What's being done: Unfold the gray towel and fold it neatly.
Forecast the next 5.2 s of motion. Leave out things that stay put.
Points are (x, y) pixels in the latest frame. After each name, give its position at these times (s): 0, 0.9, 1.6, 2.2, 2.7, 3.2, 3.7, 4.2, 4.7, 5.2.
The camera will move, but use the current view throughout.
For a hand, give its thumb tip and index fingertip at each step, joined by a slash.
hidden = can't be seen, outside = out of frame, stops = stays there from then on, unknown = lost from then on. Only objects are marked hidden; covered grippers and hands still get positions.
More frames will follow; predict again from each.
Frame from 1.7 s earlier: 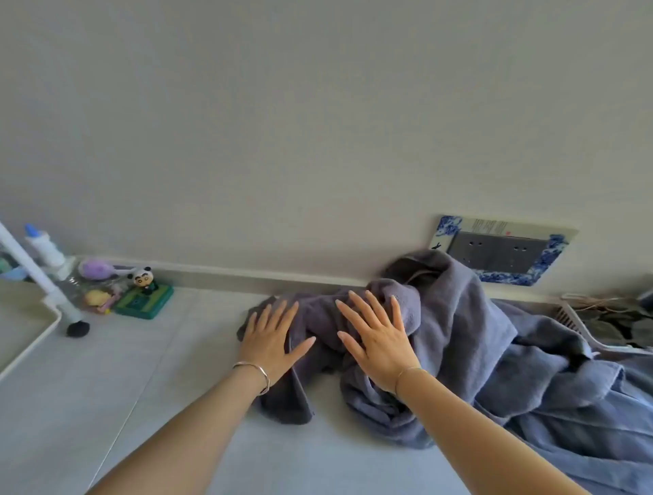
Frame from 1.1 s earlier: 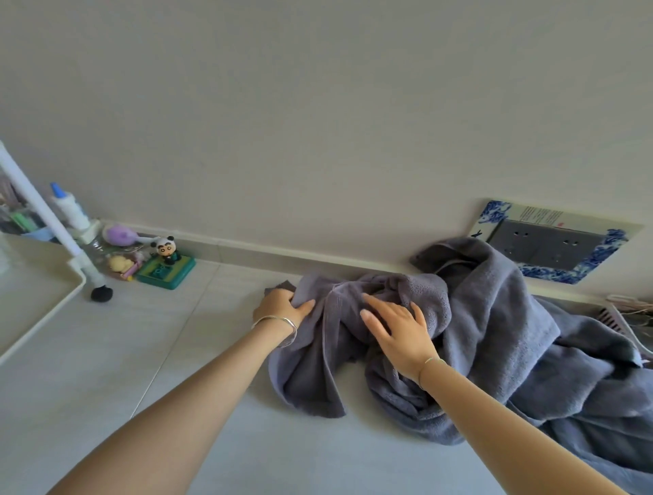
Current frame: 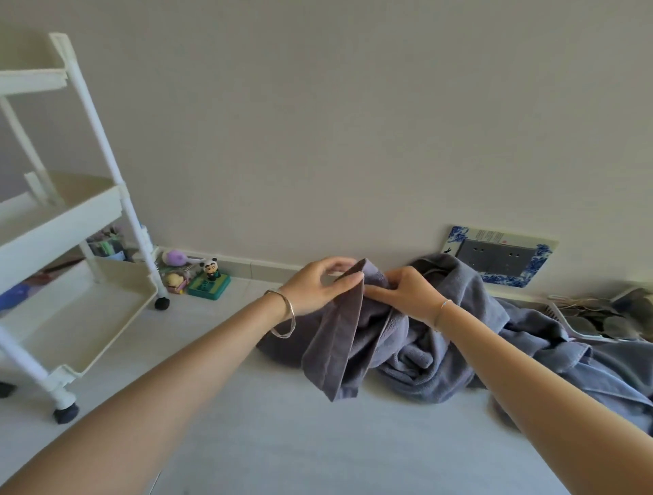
gray towel: (347, 327) (405, 299) (295, 347) (402, 391) (405, 422) (413, 418) (464, 423) (451, 397) (516, 299) (378, 418)
left hand: (360, 275)/(361, 266) (449, 231)/(428, 247) (280, 274)/(272, 283) (397, 318)/(398, 321) (386, 398)/(390, 386) (391, 393)/(383, 381) (467, 339)/(436, 337) (471, 277)/(445, 281) (520, 135)/(501, 157) (364, 329)/(357, 331)
right hand: (354, 289)/(384, 303) (416, 214)/(423, 224) (331, 275)/(333, 277) (500, 358)/(490, 360) (412, 413)/(412, 386) (421, 385)/(428, 400) (467, 346)/(469, 359) (455, 308)/(439, 314) (580, 138)/(492, 172) (435, 349)/(428, 346)

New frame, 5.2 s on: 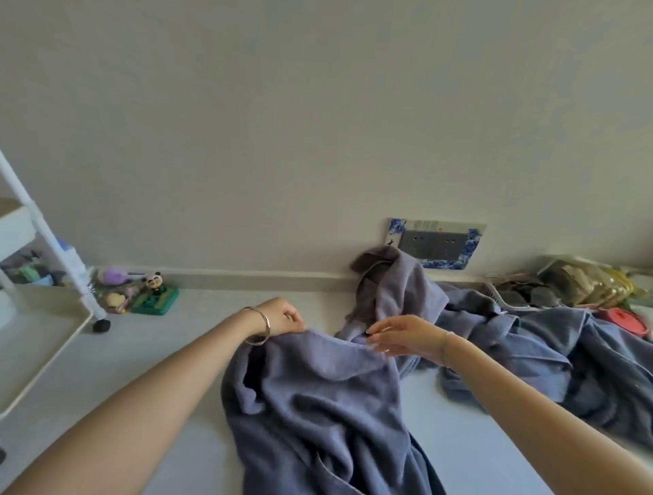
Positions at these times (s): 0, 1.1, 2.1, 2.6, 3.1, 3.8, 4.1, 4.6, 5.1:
gray towel: (321, 413) (341, 448) (446, 441) (470, 396) (463, 402) (444, 376) (412, 386) (396, 398) (377, 395)
left hand: (307, 328)/(301, 331) (389, 380)/(369, 372) (463, 312)/(465, 319) (453, 295)/(451, 295) (507, 349)/(499, 325) (348, 367)/(335, 352) (289, 394)/(281, 380) (291, 400)/(285, 397) (302, 322)/(308, 316)
right hand: (374, 339)/(369, 337) (394, 402)/(390, 360) (577, 426)/(565, 423) (581, 326)/(578, 313) (583, 352)/(590, 336) (382, 351)/(381, 329) (311, 382)/(308, 355) (296, 383)/(300, 375) (294, 329)/(309, 328)

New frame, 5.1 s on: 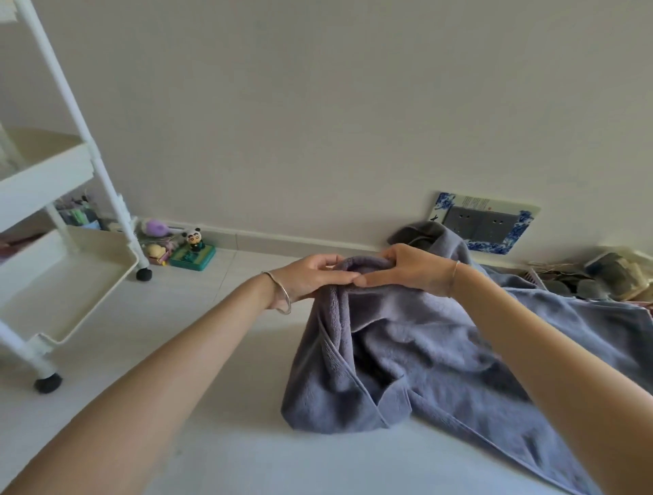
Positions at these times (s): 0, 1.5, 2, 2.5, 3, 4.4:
gray towel: (434, 357) (327, 361) (309, 377) (284, 364) (249, 339) (278, 372)
left hand: (357, 279)/(361, 276) (244, 253)/(245, 247) (221, 316)/(196, 299) (176, 313)/(179, 317) (193, 298)/(202, 297) (76, 390)/(52, 390)
right hand: (353, 283)/(363, 287) (300, 284)/(312, 283) (265, 313)/(270, 295) (195, 307)/(197, 295) (179, 243)/(181, 250) (165, 405)/(167, 373)

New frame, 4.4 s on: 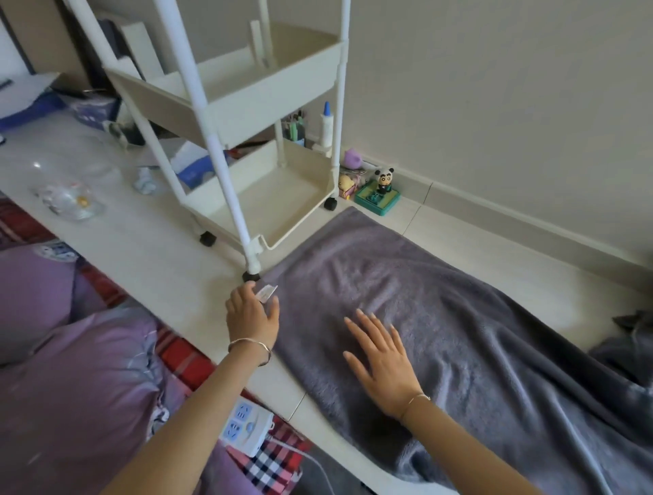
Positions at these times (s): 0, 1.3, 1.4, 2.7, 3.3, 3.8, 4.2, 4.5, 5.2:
gray towel: (469, 373) (493, 407) (526, 419) (587, 384) outside outside outside outside outside
left hand: (272, 295)/(255, 287) (423, 308)/(423, 283) (458, 303)/(460, 281) outside/(633, 458) outside/(609, 455) outside outside outside outside
right hand: (349, 351)/(348, 316) (491, 326)/(493, 308) (532, 334)/(538, 317) outside outside outside outside outside outside

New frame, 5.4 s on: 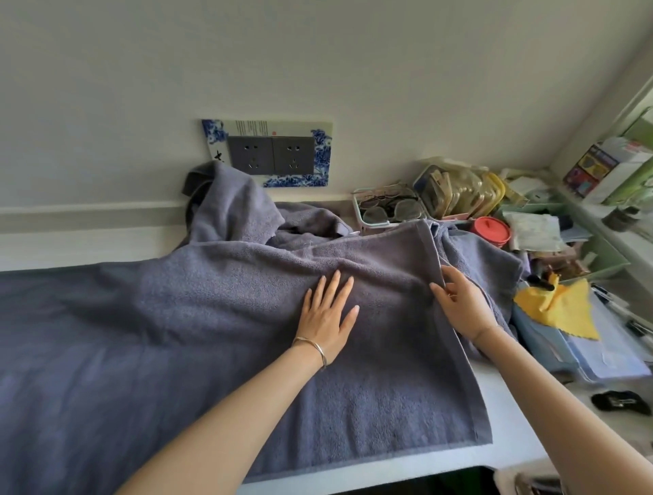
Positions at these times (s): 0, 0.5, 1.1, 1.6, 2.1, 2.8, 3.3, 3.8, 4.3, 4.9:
gray towel: (240, 347) (122, 383) outside (27, 403) (55, 394) (92, 388) (55, 379) outside outside outside
left hand: (356, 307)/(350, 274) (269, 305)/(279, 283) outside outside outside (41, 428)/(30, 421) outside outside outside outside
right hand: (432, 286)/(433, 276) (262, 265)/(252, 220) outside (22, 321)/(34, 301) (111, 327)/(141, 303) (59, 321)/(89, 307) outside outside outside outside

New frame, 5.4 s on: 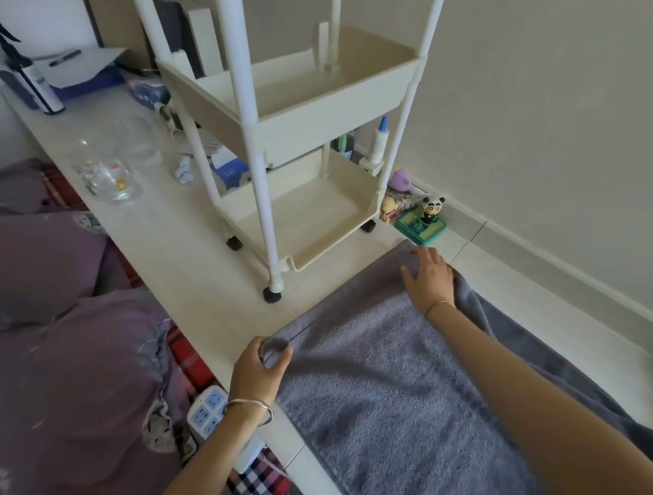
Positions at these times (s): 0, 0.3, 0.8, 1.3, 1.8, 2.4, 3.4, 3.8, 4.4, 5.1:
gray towel: (418, 393) (422, 407) (453, 443) (422, 441) (426, 421) (440, 416) (435, 413) (426, 430) (421, 422) (413, 423)
left hand: (292, 347)/(283, 347) (279, 372)/(267, 356) (425, 426)/(425, 375) (449, 400)/(427, 353) (478, 367)/(457, 325) (524, 375)/(501, 333) (547, 455)/(539, 422) (558, 489)/(545, 423) (552, 490)/(541, 429) outside/(539, 456)
right hand: (405, 266)/(411, 252) (366, 327)/(366, 312) (463, 447)/(468, 406) (513, 451)/(513, 424) (585, 422)/(592, 418) (646, 431)/outside outside/(580, 474) outside outside outside

